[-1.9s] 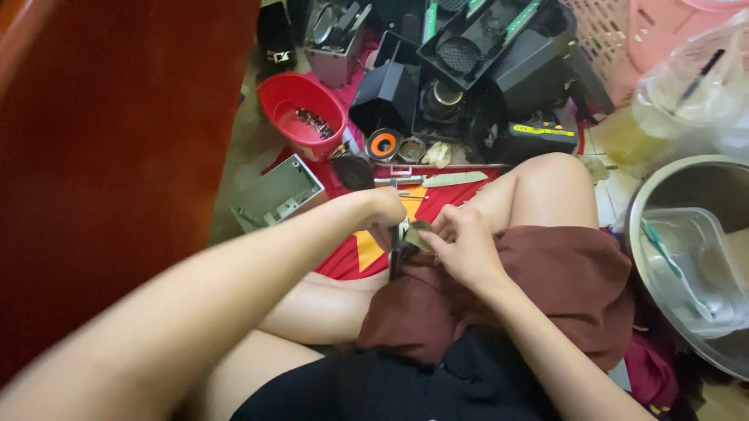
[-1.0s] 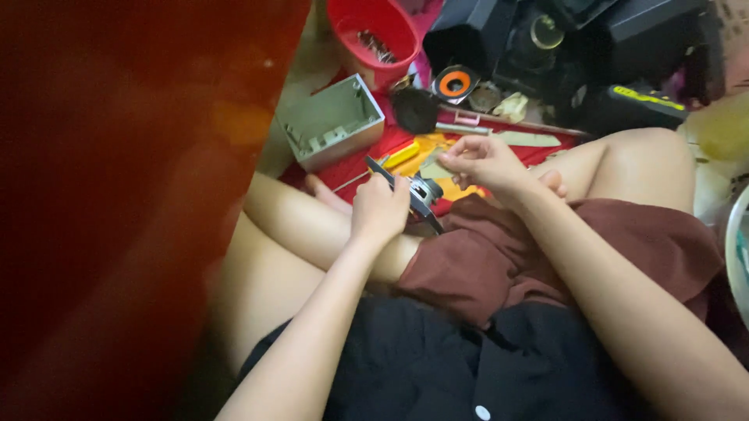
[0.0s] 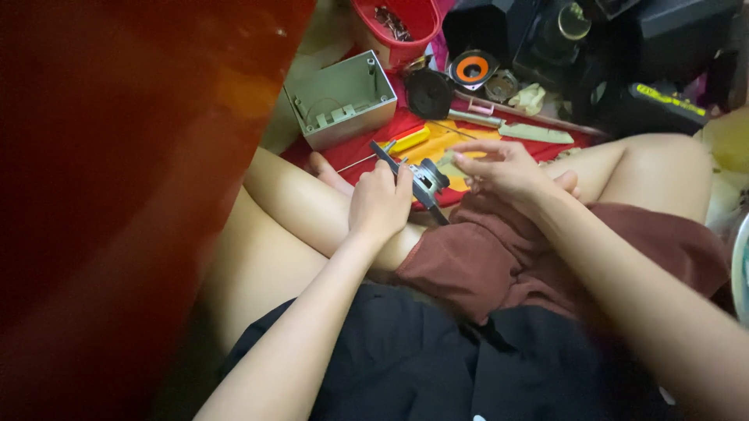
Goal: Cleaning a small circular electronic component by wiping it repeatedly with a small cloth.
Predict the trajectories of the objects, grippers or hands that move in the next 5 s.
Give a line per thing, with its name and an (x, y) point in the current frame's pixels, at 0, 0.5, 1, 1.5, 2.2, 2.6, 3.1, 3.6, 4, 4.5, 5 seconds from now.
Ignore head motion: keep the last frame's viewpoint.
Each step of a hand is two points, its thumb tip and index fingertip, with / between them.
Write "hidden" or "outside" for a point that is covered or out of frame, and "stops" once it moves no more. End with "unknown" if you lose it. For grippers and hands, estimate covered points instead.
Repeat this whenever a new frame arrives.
small olive-green cloth piece: (451, 167) (457, 165) (451, 168) (450, 161) (450, 159) (454, 152) (443, 170) (442, 174) (447, 163) stops
right hand: (458, 159)/(457, 146) (472, 161)/(466, 142) (467, 169)/(462, 144) (469, 164)/(465, 145) (469, 153)/(474, 151) (469, 147)/(473, 147) (458, 166)/(463, 161) (458, 169)/(461, 165) (466, 157)/(468, 154) (464, 158)/(468, 155) (464, 163)/(469, 160)

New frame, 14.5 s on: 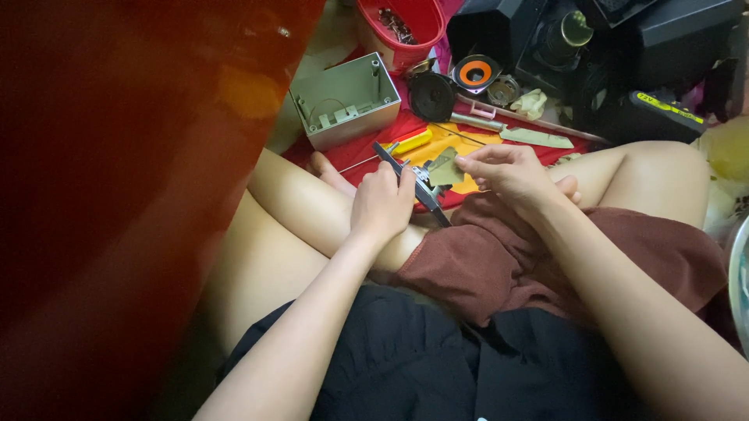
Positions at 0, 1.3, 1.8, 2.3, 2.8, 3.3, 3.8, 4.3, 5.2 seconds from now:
small olive-green cloth piece: (445, 168) (445, 167) (446, 164) (447, 165) (447, 165) (446, 164) (458, 147) (459, 165) (468, 160)
right hand: (462, 165)/(465, 163) (461, 163)/(466, 161) (463, 161)/(467, 158) (465, 162)/(468, 160) (465, 162)/(469, 160) (462, 160)/(466, 158) (474, 146)/(478, 145) (478, 164)/(484, 162) (485, 155)/(491, 153)

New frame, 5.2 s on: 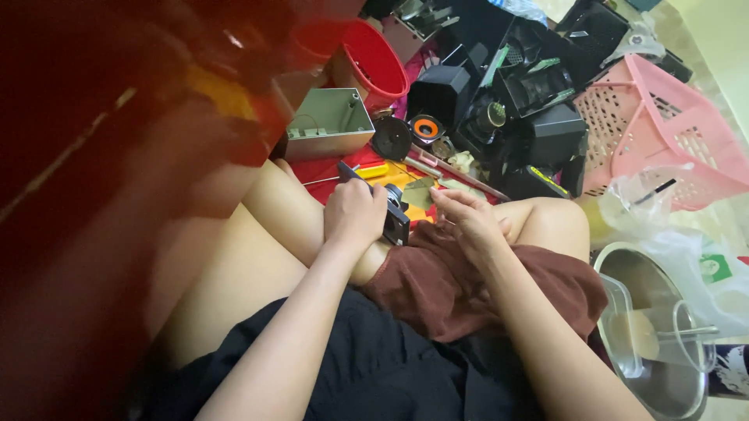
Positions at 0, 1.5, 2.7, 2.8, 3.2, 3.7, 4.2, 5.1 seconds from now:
small speaker driver on black faceplate: (392, 207) (394, 209) (398, 202) (398, 200) (398, 196) (386, 198) (376, 201) (384, 197)
small olive-green cloth piece: (418, 194) (421, 194) (424, 194) (426, 189) (423, 184) (407, 176) (398, 179) (399, 172)
left hand: (377, 187)/(368, 203) (377, 188)/(369, 203) (383, 194)/(371, 199) (383, 196)/(372, 200) (383, 189)/(368, 195) (373, 183)/(357, 197) (360, 180)/(345, 195) (378, 162)/(361, 195)
right hand: (434, 192)/(436, 192) (438, 190)/(440, 193) (436, 192)/(443, 193) (435, 190)/(443, 191) (433, 183)/(437, 186) (414, 166)/(419, 181) (402, 170)/(409, 183) (408, 162)/(411, 175)

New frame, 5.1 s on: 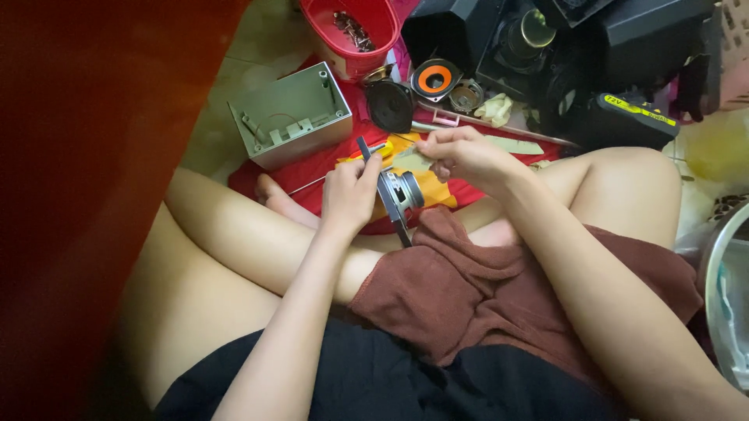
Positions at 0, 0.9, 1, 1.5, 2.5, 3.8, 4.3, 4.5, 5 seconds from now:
right hand: (421, 144)/(426, 159) (414, 149)/(418, 166) (421, 137)/(428, 151) (410, 155)/(418, 170) (416, 153)/(422, 167) (418, 147)/(424, 159) (412, 159)/(421, 172) (417, 145)/(427, 160) (418, 152)/(420, 166)

